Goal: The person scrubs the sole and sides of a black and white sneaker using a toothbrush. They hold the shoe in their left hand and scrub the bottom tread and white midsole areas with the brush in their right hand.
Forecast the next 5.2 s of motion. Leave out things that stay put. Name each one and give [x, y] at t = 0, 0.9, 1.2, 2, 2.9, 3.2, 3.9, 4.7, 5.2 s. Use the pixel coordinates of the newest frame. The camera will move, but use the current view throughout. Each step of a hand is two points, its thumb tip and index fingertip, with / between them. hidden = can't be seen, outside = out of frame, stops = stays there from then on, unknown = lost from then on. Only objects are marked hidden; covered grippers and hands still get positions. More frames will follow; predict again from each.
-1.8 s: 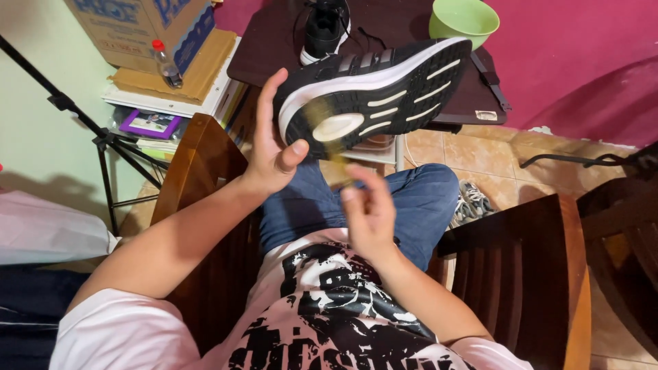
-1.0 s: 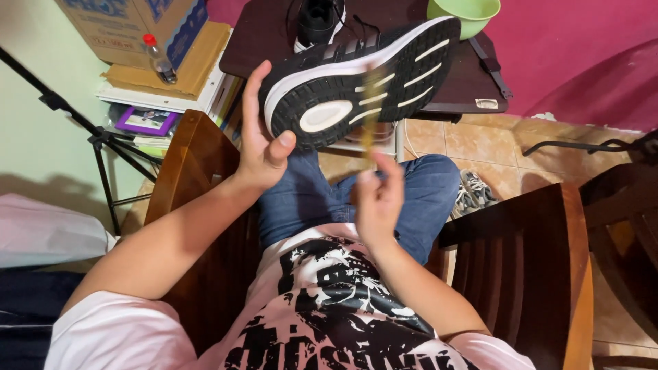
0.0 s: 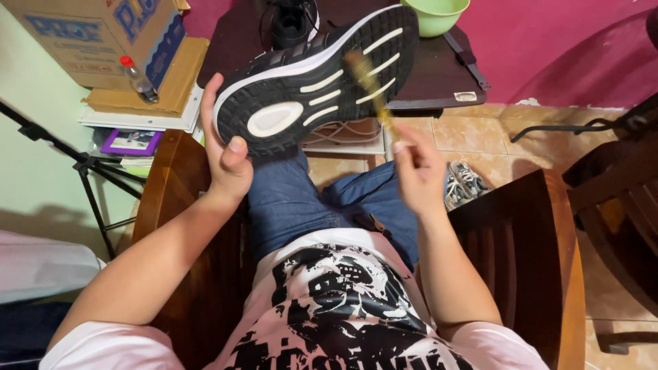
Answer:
black and white sneaker: [317, 84] [322, 102] [314, 101] [309, 96] [306, 105] [316, 111] [318, 121] [319, 126] [308, 124]
yellow toothbrush: [376, 100] [394, 98] [428, 89] [399, 93] [410, 91] [412, 107] [357, 143] [381, 139] [384, 133]
left hand: [236, 140]/[215, 76] [231, 155]/[213, 83] [228, 156]/[209, 83] [232, 154]/[207, 79] [255, 186]/[213, 100] [278, 216]/[246, 135] [290, 202]/[267, 145] [281, 211]/[260, 141] [293, 187]/[260, 121]
right hand: [399, 144]/[397, 123] [403, 154]/[407, 130] [423, 150]/[427, 126] [404, 143]/[408, 119] [405, 146]/[411, 123] [407, 155]/[410, 137] [372, 177]/[367, 166] [379, 173]/[379, 159] [379, 171]/[378, 158]

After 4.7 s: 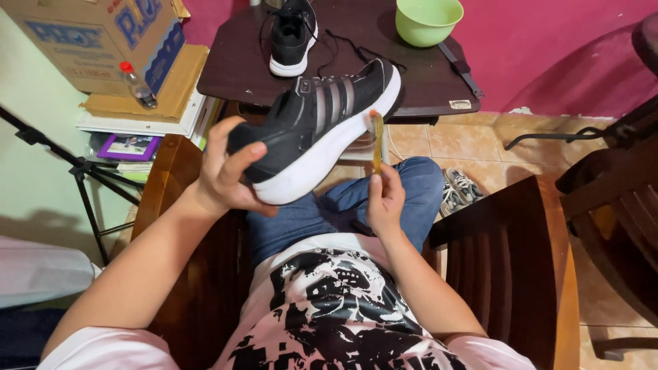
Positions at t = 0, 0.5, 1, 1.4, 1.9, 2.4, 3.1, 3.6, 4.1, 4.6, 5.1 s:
black and white sneaker: [317, 128] [306, 126] [306, 127] [309, 125] [339, 116] [347, 135] [337, 146] [332, 141] [329, 145] [326, 143] [321, 152]
yellow toothbrush: [377, 143] [380, 136] [368, 139] [392, 120] [382, 128] [389, 156] [377, 166] [374, 163] [376, 162] [374, 165] [370, 166]
left hand: [279, 213]/[259, 143] [291, 189]/[259, 124] [284, 179]/[255, 114] [280, 160]/[252, 100] [304, 146]/[278, 123] [272, 161]/[290, 178] [267, 170]/[302, 201] [264, 170]/[312, 193] [302, 152]/[282, 124] [326, 176]/[302, 142] [328, 191]/[300, 155]
right hand: [375, 176]/[375, 163] [376, 174]/[375, 162] [371, 170]/[367, 160] [388, 153]/[378, 156] [328, 139]/[344, 144] [337, 161]/[357, 166] [326, 178]/[351, 177] [317, 186]/[345, 175] [314, 193]/[342, 178] [321, 197]/[348, 180] [336, 199]/[351, 195]

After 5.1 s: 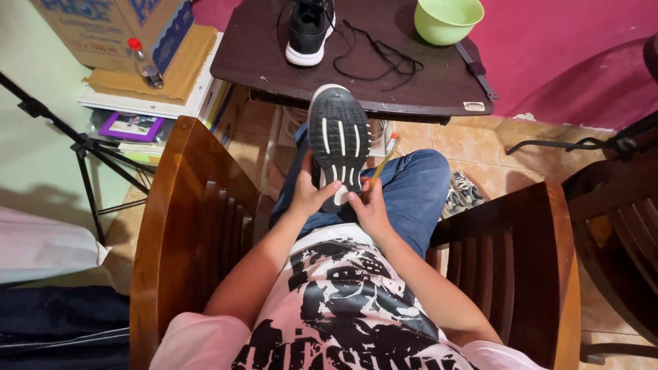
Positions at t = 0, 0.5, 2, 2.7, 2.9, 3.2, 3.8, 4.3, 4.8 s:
black and white sneaker: [337, 144] [329, 144] [323, 142] [326, 148] [318, 143] stops
yellow toothbrush: [385, 161] [362, 133] [342, 120] [341, 117] [322, 133] [336, 129] [337, 122] [342, 120] [339, 126]
left hand: [343, 183]/[316, 145] [339, 183]/[306, 145] [333, 183]/[301, 149] [336, 187]/[301, 150] [332, 182]/[297, 148] [330, 182]/[294, 148] [331, 180]/[296, 146] stops
right hand: [348, 192]/[363, 189] [369, 174]/[378, 149] [359, 166]/[353, 141] [365, 163]/[355, 136] [352, 174]/[335, 148] [356, 169]/[345, 142] [356, 164]/[346, 138] [361, 159]/[351, 134] [358, 163]/[346, 139]

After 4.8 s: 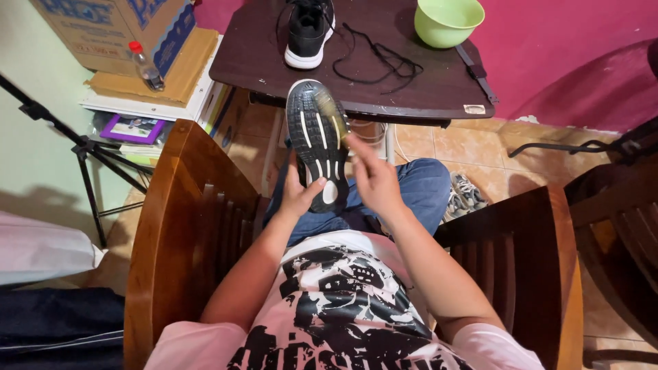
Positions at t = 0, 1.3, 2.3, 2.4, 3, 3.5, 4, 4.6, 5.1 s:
black and white sneaker: [318, 142] [324, 143] [327, 143] [328, 145] [329, 146] [333, 157] [333, 154] stops
yellow toothbrush: [337, 124] [336, 114] [385, 101] [420, 107] [396, 129] [381, 144] [418, 155] [399, 151] [392, 166]
left hand: [329, 178]/[298, 142] [324, 180]/[303, 136] [325, 173]/[306, 133] [325, 173]/[307, 132] [329, 176]/[307, 132] [327, 177]/[315, 142] [326, 167]/[310, 142] [322, 165]/[303, 140] [323, 165]/[303, 139]
right hand: [357, 161]/[343, 138] [378, 138]/[362, 120] [401, 132]/[394, 125] [419, 139]/[408, 126] [401, 168]/[386, 171] [385, 175]/[375, 168] [407, 180]/[390, 172] [394, 188]/[377, 176] [384, 195]/[371, 183]

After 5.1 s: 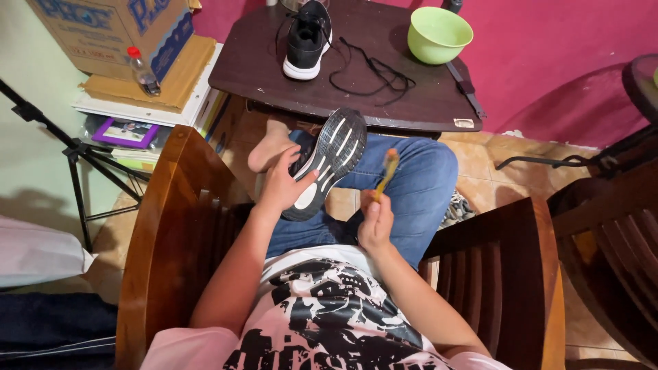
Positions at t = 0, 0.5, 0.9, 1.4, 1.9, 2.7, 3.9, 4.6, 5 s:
yellow toothbrush: [386, 177] [349, 167] [352, 164] [369, 177] [352, 174] [363, 172] [358, 169] [352, 164] [357, 167]
right hand: [377, 205]/[364, 193] [355, 196]/[346, 190] [361, 191]/[349, 187] [367, 203]/[353, 199] [356, 196]/[348, 199] [364, 197]/[352, 205] [361, 195]/[347, 200] [357, 192]/[344, 193] [362, 194]/[348, 190]

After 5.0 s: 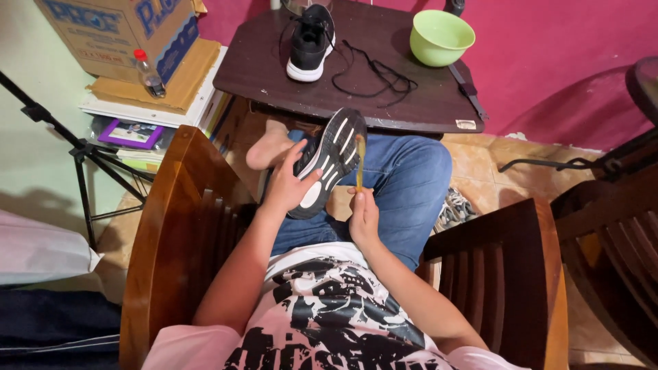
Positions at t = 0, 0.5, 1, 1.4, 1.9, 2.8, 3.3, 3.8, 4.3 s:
yellow toothbrush: [360, 166] [373, 175] [358, 164] [363, 168] [349, 163] [347, 164] [352, 165] [362, 171] [359, 164]
left hand: [323, 173]/[306, 142] [322, 173]/[309, 151] [322, 173]/[308, 151] [321, 174]/[294, 139] [323, 174]/[305, 149] [324, 173]/[299, 142] [323, 172]/[298, 142] [323, 173]/[309, 151] [321, 172]/[293, 136]

